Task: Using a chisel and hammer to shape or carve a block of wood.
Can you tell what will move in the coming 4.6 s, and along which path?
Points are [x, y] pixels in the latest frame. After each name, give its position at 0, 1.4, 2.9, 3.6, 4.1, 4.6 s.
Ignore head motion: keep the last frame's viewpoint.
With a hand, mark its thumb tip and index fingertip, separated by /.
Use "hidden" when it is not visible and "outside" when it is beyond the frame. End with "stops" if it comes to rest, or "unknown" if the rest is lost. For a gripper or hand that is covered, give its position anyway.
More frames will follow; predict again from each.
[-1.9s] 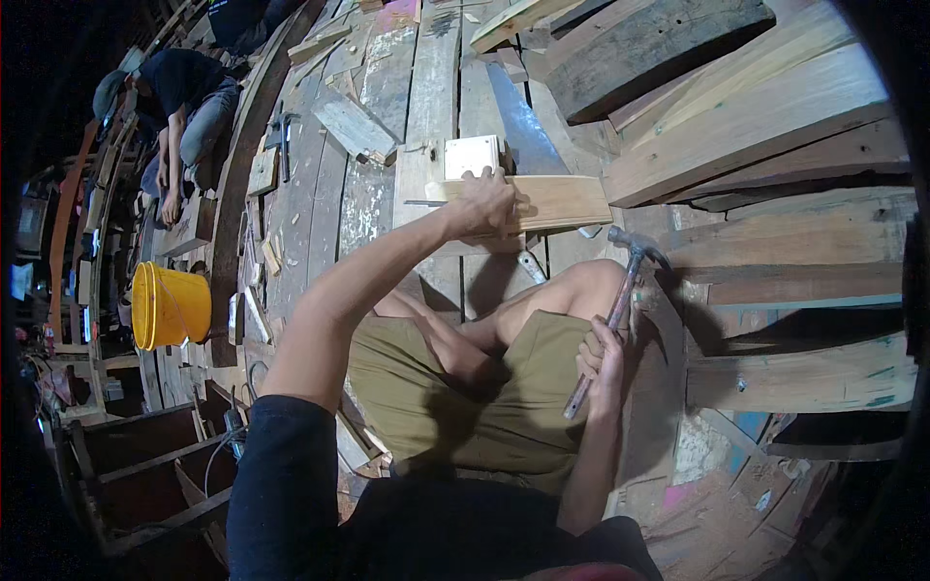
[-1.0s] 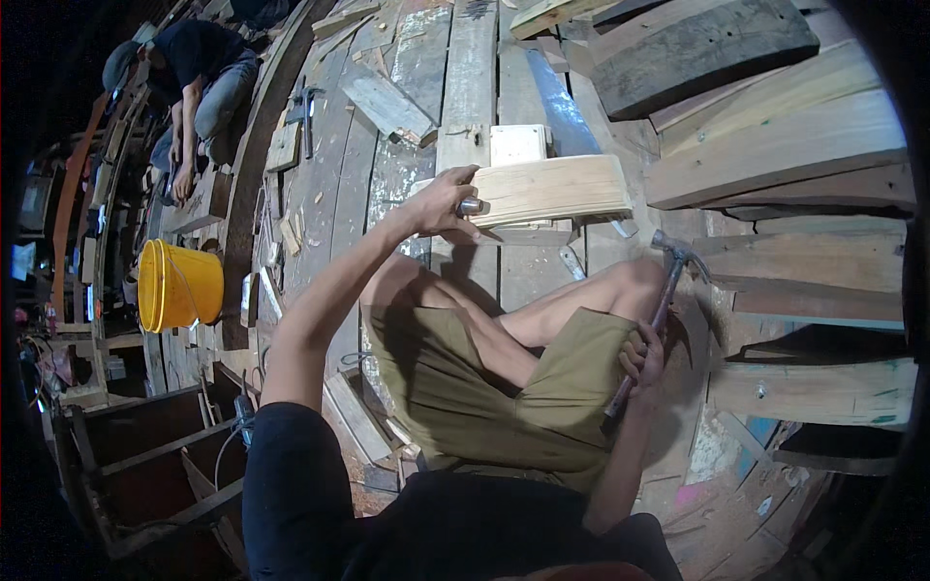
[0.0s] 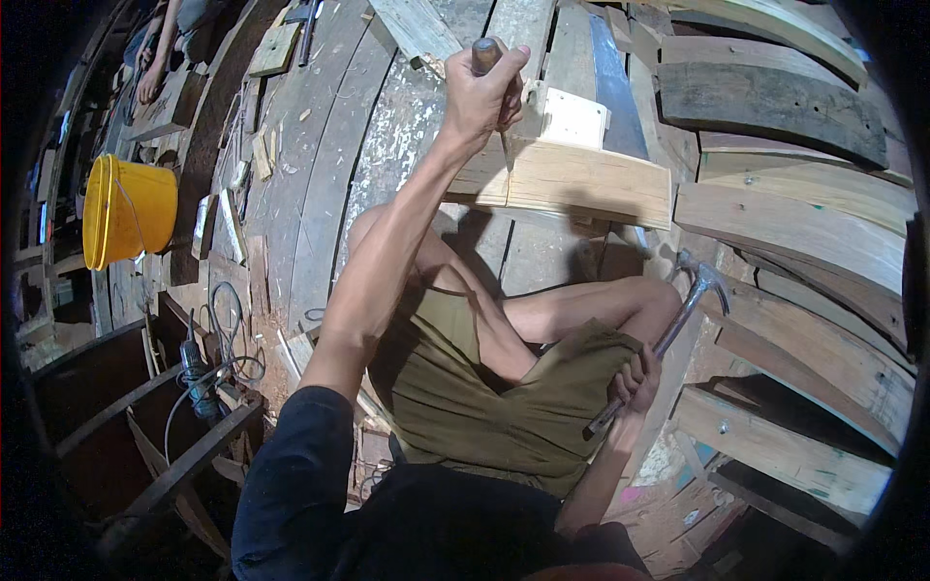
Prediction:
wooden-handled chisel: [496, 102] [524, 103] [515, 103] [524, 106] stops
metal claw hammer: [661, 346] [658, 349] [658, 347] [687, 258] [644, 198] [670, 180]
left hand: [530, 54]/[512, 80] [563, 65]/[545, 81] [556, 66]/[543, 93] [559, 87]/[541, 102] [564, 93]/[548, 104] [562, 94]/[547, 104]
right hand: [648, 347]/[645, 359] [646, 347]/[644, 361] [645, 347]/[644, 359] [661, 332]/[664, 349] [621, 265]/[622, 276] [642, 256]/[638, 290]

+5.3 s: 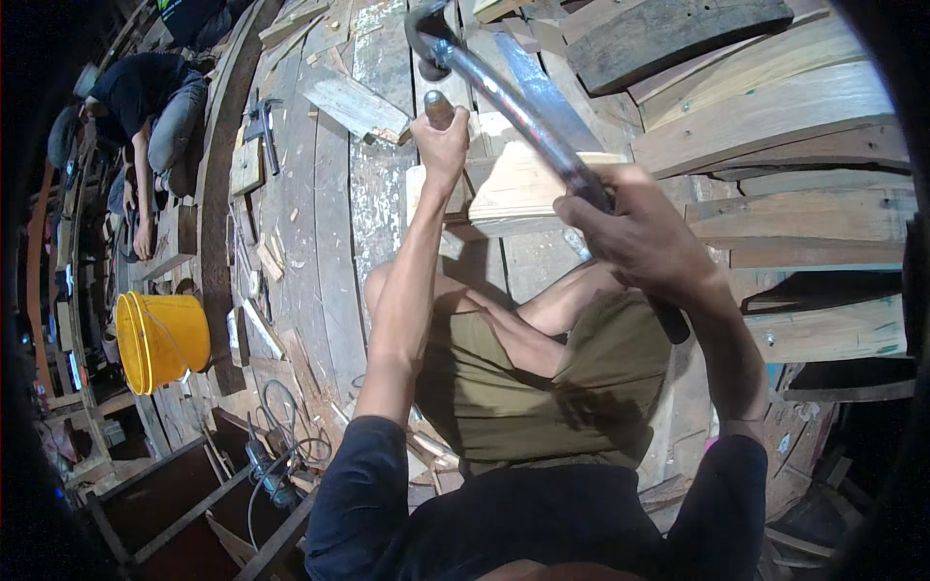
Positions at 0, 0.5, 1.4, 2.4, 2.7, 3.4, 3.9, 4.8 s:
wooden-handled chisel: [446, 138] [446, 135] [453, 135] [450, 134] [445, 135] [442, 136] [443, 140] [342, 132]
metal claw hammer: [545, 153] [547, 138] [565, 129] [576, 126] [551, 96] [565, 122] [555, 127] [743, 276]
left hand: [463, 108]/[462, 131] [461, 105]/[462, 127] [467, 109]/[466, 128] [464, 108]/[463, 127] [462, 108]/[461, 128] [456, 106]/[457, 129] [455, 104]/[454, 123] [362, 94]/[359, 120]
right hand: [570, 208]/[587, 226] [564, 185]/[571, 195] [573, 178]/[594, 193] [594, 172]/[614, 189] [572, 151]/[596, 172] [584, 167]/[609, 176] [577, 167]/[613, 174] [728, 301]/[738, 319]

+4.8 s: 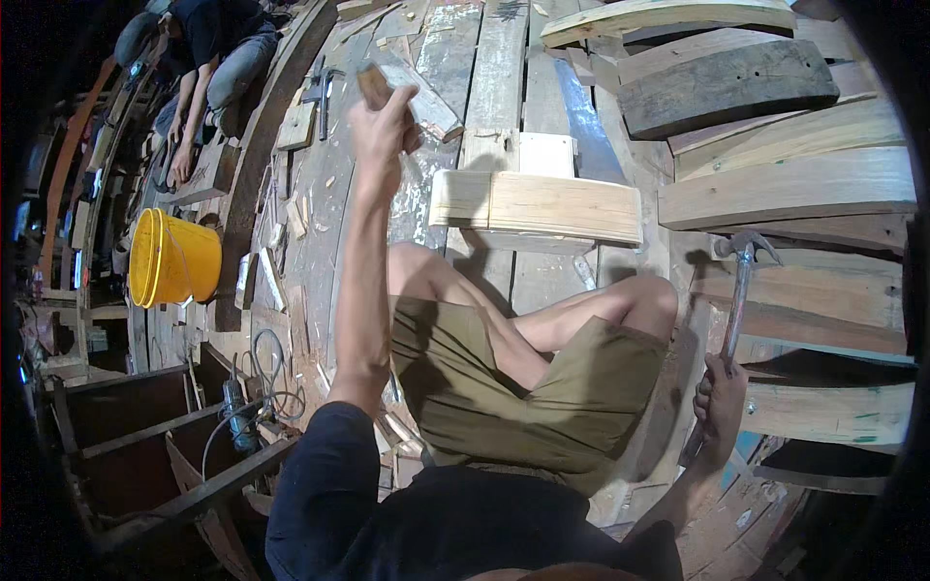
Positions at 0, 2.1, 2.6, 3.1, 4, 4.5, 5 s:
pale wood block with a cut line: [536, 205] [536, 205] [543, 205] [586, 139] [599, 191] [589, 196] [478, 180]
wooden-handled chisel: [389, 116] [351, 316] [361, 295] [420, 186] [295, 349] [304, 358] [298, 376]
metal claw hammer: [731, 331] [676, 319] stops
left hand: [414, 87]/[407, 109] [358, 284]/[359, 311] [378, 270]/[371, 295] [441, 169]/[437, 179] [278, 313]/[285, 314] [287, 326]/[297, 329] [272, 348]/[281, 348]
right hand: [711, 353]/[717, 372] [559, 263]/[584, 207] [548, 244]/[546, 176] [585, 188]/[623, 139] [608, 169]/[586, 179] [601, 168]/[585, 169] [481, 154]/[467, 164]

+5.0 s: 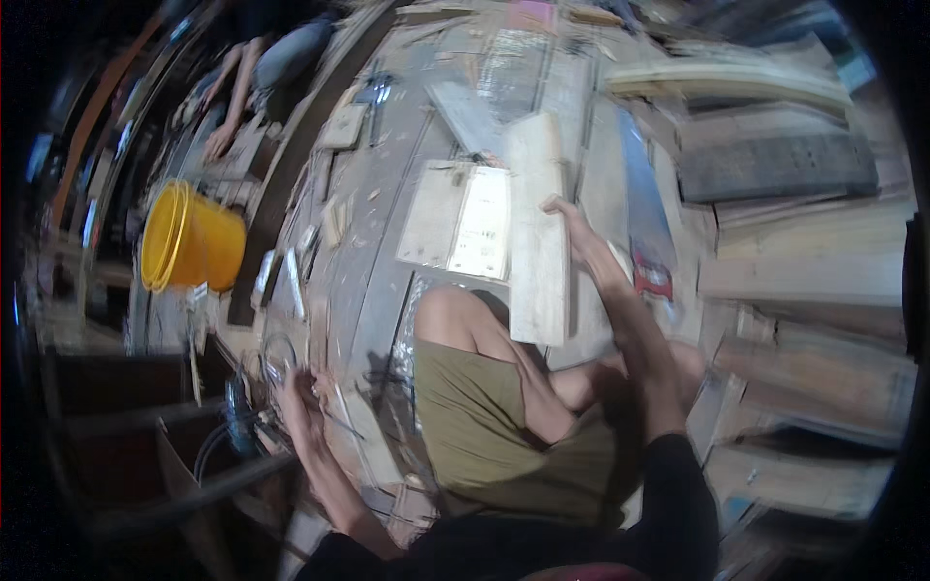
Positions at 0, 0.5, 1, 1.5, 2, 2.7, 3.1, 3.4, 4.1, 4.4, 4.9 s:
pale wood block with a cut line: [536, 228] [564, 258] [581, 278] [531, 257] [576, 261] [557, 272] stops
wooden-handled chisel: [317, 399] [311, 394] [387, 263] [374, 239] [307, 288] [275, 313] [324, 251] [497, 211] [523, 217] stops
metal claw hammer: [701, 392] [701, 392] [701, 392] [701, 392] [701, 392] hidden hidden hidden [681, 469] [680, 476] [747, 434]
small wooden stool with a white top board: [459, 219] [459, 219] [468, 224] [445, 235] [365, 240] [363, 256] stops
left hand: [292, 366]/[302, 367] [303, 359]/[299, 361] [395, 223]/[402, 230] [400, 225]/[397, 224] [319, 247]/[290, 240] [275, 277]/[276, 297] [332, 216]/[336, 239] [513, 189]/[506, 195] [543, 189]/[532, 208] [542, 189]/[534, 210] [547, 193]/[542, 205]
right hand: [545, 203]/[525, 208] [583, 238]/[563, 236] [614, 252]/[568, 241] [541, 230]/[510, 242] [569, 242]/[583, 233] [548, 297]/[547, 241] [575, 322]/[608, 283] [678, 431]/[683, 423] [661, 461]/[663, 465] [689, 457]/[687, 476] [698, 465]/[693, 474]

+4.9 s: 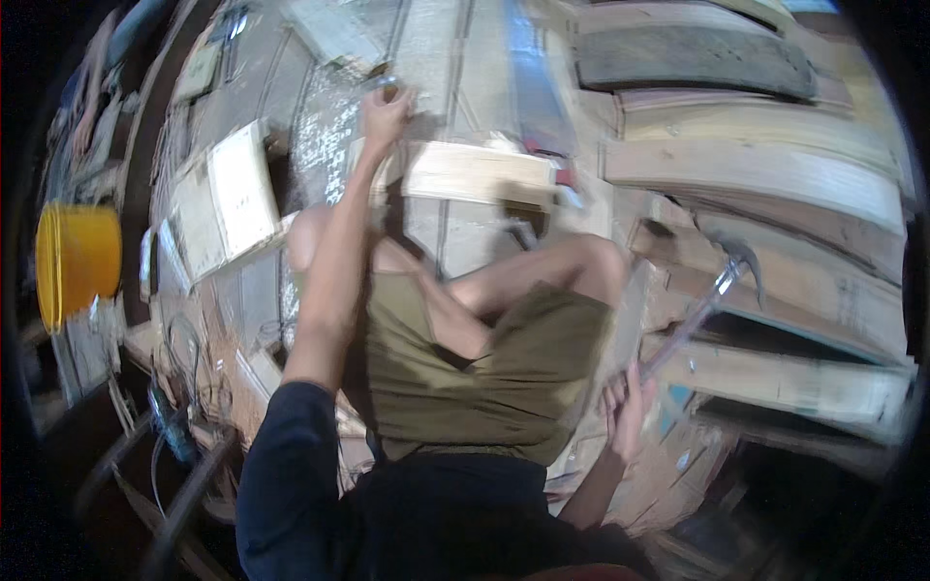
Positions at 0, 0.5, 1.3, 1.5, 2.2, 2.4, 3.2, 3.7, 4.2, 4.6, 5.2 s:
wooden-handled chisel: [389, 113] [381, 122] [383, 117] [388, 123] [392, 131] stops
metal claw hammer: [686, 328] [655, 185] [530, 228] [523, 230] [437, 154] [434, 176] [446, 142] [453, 204] [501, 202] [480, 225] [473, 239]
left hand: [413, 87]/[409, 101] [402, 97]/[395, 119] [407, 95]/[396, 113] [413, 100]/[402, 117] [417, 110]/[405, 127] stops
right hand: [634, 362]/[630, 371] [609, 217]/[610, 248] [515, 264]/[513, 284] [512, 265]/[512, 285] [462, 225]/[473, 239] [457, 230]/[470, 239] [462, 218]/[471, 235] [465, 243]/[477, 258] [500, 246]/[516, 260] [484, 263]/[501, 273] [475, 270]/[493, 279]

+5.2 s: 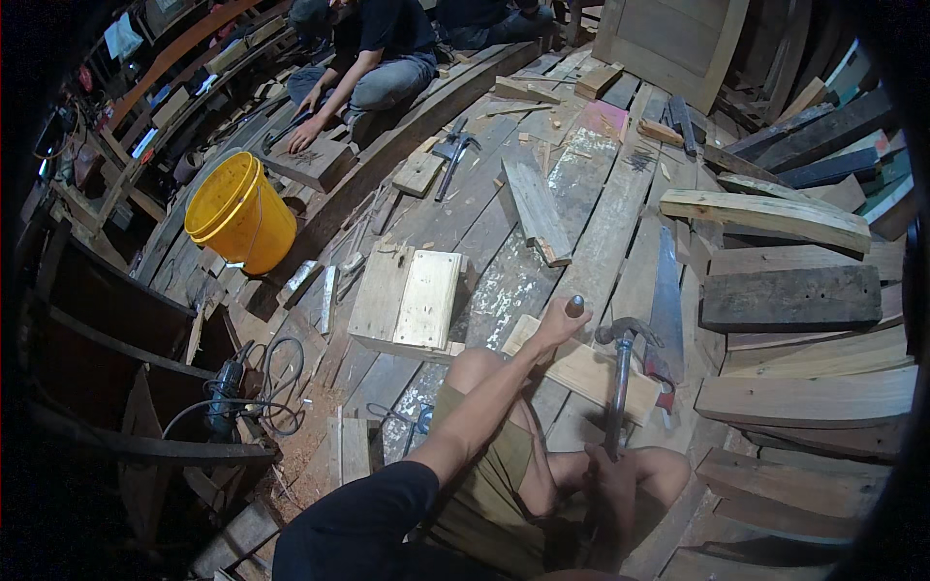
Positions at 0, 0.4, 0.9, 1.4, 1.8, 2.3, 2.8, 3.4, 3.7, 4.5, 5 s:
metal claw hammer: [615, 418] [615, 420] [611, 424] [613, 440] [612, 443] [614, 428] [624, 419] [635, 410] [648, 375] [652, 359] [612, 367]
right hand: [589, 447]/[598, 458] [589, 448]/[592, 464] [586, 451]/[587, 468] [586, 469]/[585, 485] [585, 470]/[587, 488] [588, 455]/[587, 472] [597, 453]/[594, 468] [611, 454]/[609, 463] [617, 421]/[617, 431] [620, 417]/[620, 416] [599, 415]/[604, 423]

